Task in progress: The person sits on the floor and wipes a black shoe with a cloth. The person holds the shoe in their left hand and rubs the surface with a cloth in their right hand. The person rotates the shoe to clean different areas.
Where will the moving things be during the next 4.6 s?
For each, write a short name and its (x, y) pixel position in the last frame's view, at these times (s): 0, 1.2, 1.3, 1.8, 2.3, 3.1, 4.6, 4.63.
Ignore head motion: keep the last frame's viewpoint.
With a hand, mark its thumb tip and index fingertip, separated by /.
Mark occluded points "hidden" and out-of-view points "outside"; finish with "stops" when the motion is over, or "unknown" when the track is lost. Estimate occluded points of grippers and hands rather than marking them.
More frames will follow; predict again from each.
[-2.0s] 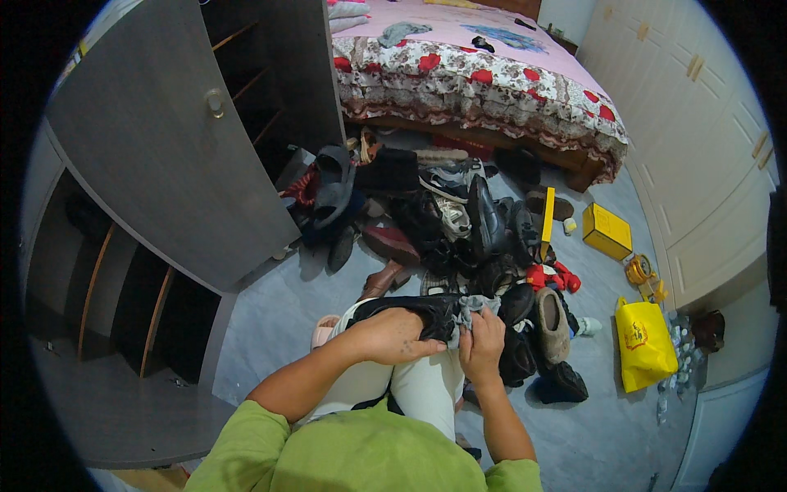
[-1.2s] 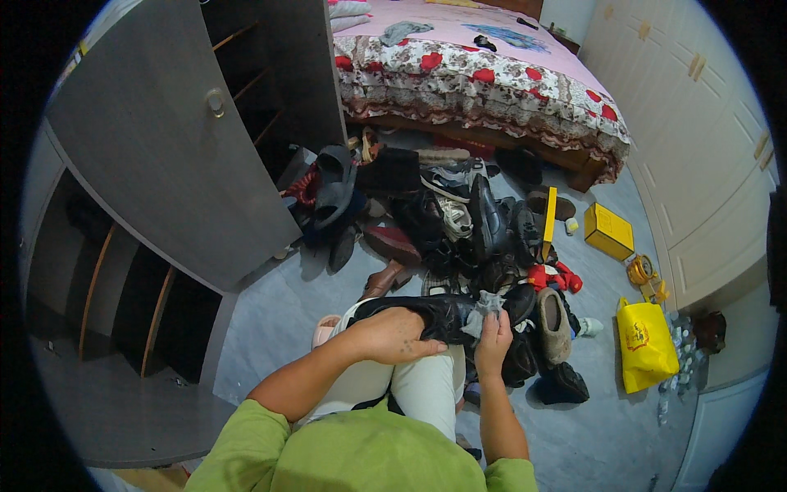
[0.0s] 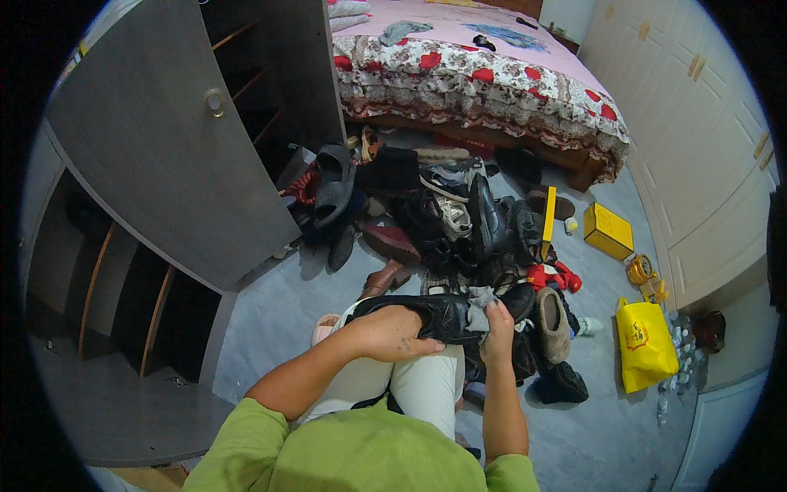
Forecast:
black leather ankle boot: (432, 315) (420, 337) (419, 337) (422, 341) (422, 347) (420, 344) (426, 351) (426, 351)
gray cloth: (480, 306) (368, 313) (359, 309) (348, 318) (338, 333) (350, 316) (355, 327) (352, 324)
left hand: (442, 352)/(410, 337) (436, 385)/(424, 366) (435, 384)/(424, 366) (432, 386)/(425, 368) (429, 390)/(430, 371) (434, 385)/(425, 369) stops
right hand: (488, 305)/(478, 297) (367, 317)/(360, 306) (356, 324)/(348, 309) (350, 333)/(354, 324) (342, 358)/(349, 350) (356, 335)/(357, 328) (369, 340)/(357, 336) (366, 339)/(355, 334)

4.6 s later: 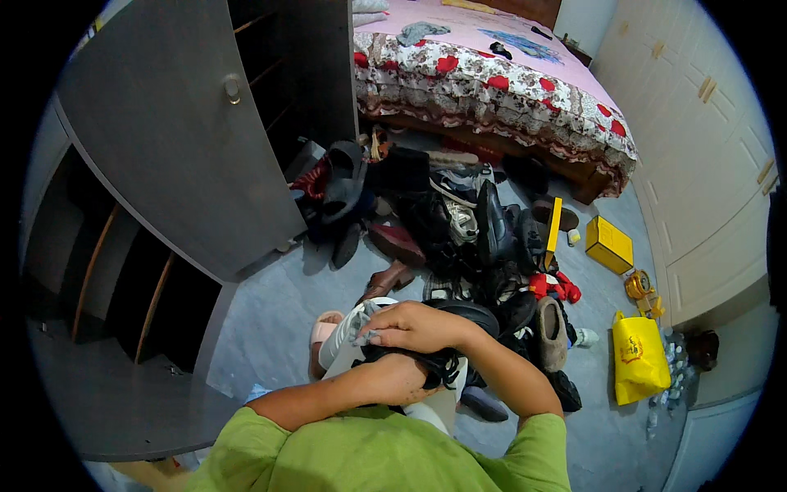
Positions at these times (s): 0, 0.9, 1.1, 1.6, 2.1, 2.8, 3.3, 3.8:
black leather ankle boot: (433, 354) (416, 334) (417, 331) (426, 327) (431, 356) (415, 341) (416, 336) (398, 323)
gray cloth: (363, 325) (427, 308) (429, 304) (470, 303) (471, 318) (460, 312) (466, 276) (423, 276)
left hand: (440, 390)/(431, 375) (444, 385)/(429, 368) (446, 380)/(430, 364) (441, 372)/(430, 360) (433, 341)/(407, 343) (413, 312)/(419, 322) (402, 310)/(419, 318) (376, 288)/(397, 298)
right hand: (377, 340)/(365, 334) (433, 324)/(422, 309) (436, 316)/(430, 304) (465, 325)/(466, 306) (467, 337)/(469, 322) (456, 331)/(462, 322) (458, 292)/(465, 285) (415, 301)/(418, 282)

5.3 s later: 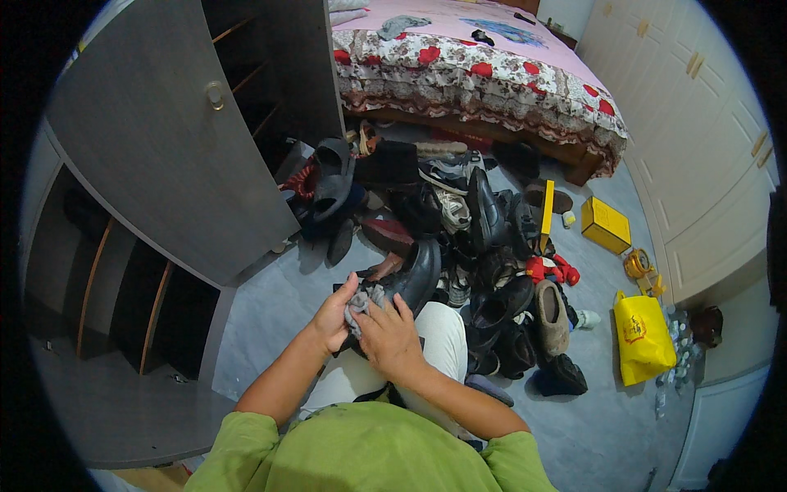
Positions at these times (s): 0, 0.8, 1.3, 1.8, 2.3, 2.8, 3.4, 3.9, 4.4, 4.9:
black leather ankle boot: (400, 295) (393, 311) (413, 316) (428, 323) (436, 317) (422, 316) (386, 325) (379, 322) (389, 307) (386, 304)
gray cloth: (365, 305) (405, 239) (439, 249) (427, 270) (458, 270) (468, 262) (415, 306) (405, 294) (391, 342) (379, 327)
left hand: (351, 273)/(383, 288) (371, 285)/(393, 290) (404, 317)/(414, 312) (432, 348)/(434, 332) (435, 345)/(435, 330) (413, 328)/(420, 317) (371, 303)/(388, 303) (365, 297)/(385, 298) (362, 297)/(384, 301) (358, 291)/(382, 297)
right hand: (364, 337)/(355, 308) (407, 248)/(412, 242) (438, 259)/(444, 256) (425, 285)/(436, 282) (454, 283)/(464, 277) (467, 266)/(468, 256) (408, 331)/(410, 305) (400, 307)/(408, 276) (395, 364)/(386, 347) (387, 358)/(370, 331)

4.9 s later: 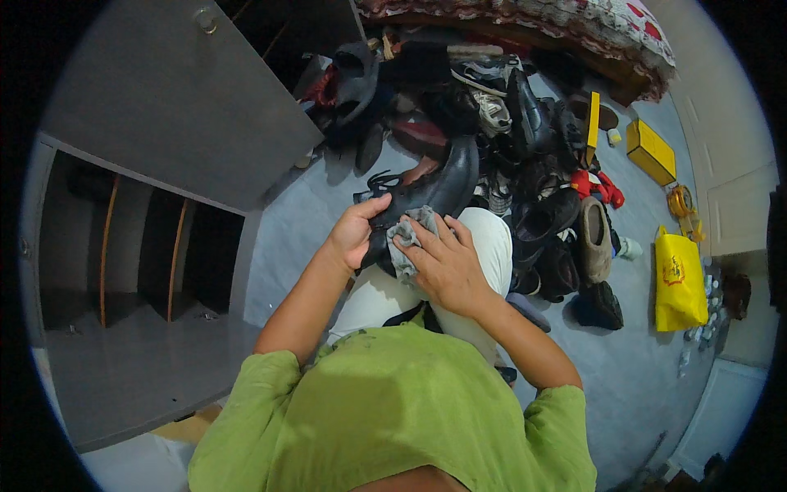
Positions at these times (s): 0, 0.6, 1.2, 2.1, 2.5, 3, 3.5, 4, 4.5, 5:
black leather ankle boot: (418, 209) (412, 228) (421, 217) (467, 220) (462, 242) (462, 257) (455, 250) (467, 236) stops
gray cloth: (409, 236) (410, 207) (389, 214) (514, 198) (465, 201) (394, 216) (462, 207) (543, 211) (506, 192) (498, 193)
left hand: (385, 195)/(413, 201) (375, 187)/(407, 190) (368, 181)/(402, 185) (449, 276)/(458, 264) (455, 302)/(458, 295) (452, 316)/(456, 309) (455, 308)/(461, 304) (461, 304)/(463, 294) (461, 306)/(466, 291) (493, 279)/(469, 303)
right hand: (419, 272)/(399, 241) (412, 227)/(404, 197) (397, 229)/(385, 205) (514, 216)/(515, 190) (471, 211)/(459, 196) (395, 246)/(393, 237) (466, 218)/(459, 203) (543, 222)/(543, 200) (513, 214)/(505, 191) (501, 211)/(497, 195)

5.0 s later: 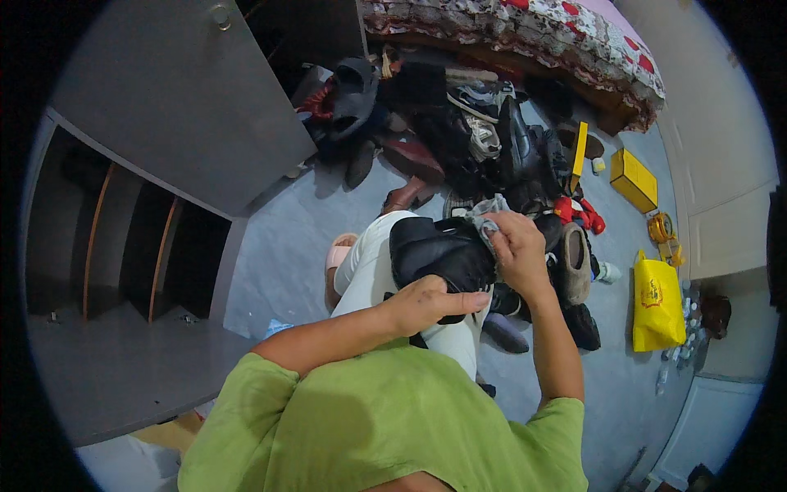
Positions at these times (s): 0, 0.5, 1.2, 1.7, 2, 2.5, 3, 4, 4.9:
black leather ankle boot: (453, 255) (458, 275) (463, 262) (464, 281) (469, 266) (456, 271) (457, 259) (463, 271) (445, 248)
gray cloth: (488, 218) (391, 257) (378, 281) (387, 243) (393, 261) (397, 227) (491, 225) (500, 218) (495, 205)
left hand: (481, 298)/(457, 320) (476, 331)/(470, 320) (476, 334)/(472, 317) (471, 338)/(458, 327) (464, 334)/(458, 319) (462, 323)/(454, 315) (464, 309)/(455, 298) (459, 264)/(454, 261) (452, 218)/(459, 222)
right hand: (490, 234)/(487, 219) (402, 280)/(390, 269) (387, 312)/(392, 302) (395, 281)/(392, 272) (407, 295)/(394, 286) (400, 244)/(395, 236) (481, 245)/(483, 230) (494, 242)/(498, 222) (489, 224)/(492, 203)

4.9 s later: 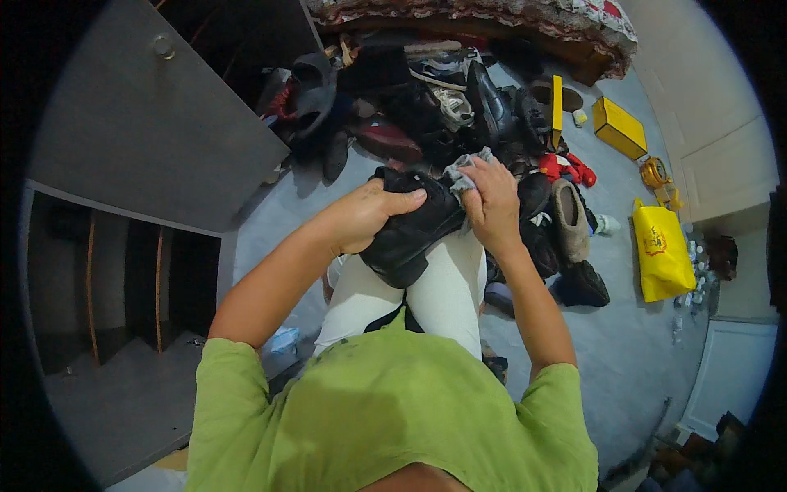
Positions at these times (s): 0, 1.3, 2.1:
black leather ankle boot: (421, 226) (407, 224) (100, 247)
gray cloth: (469, 172) (447, 157) (413, 181)
left hand: (421, 193)/(432, 196) (409, 198)/(417, 191) (85, 258)/(89, 249)
right hand: (466, 193)/(465, 171) (456, 171)/(451, 152) (424, 179)/(415, 173)

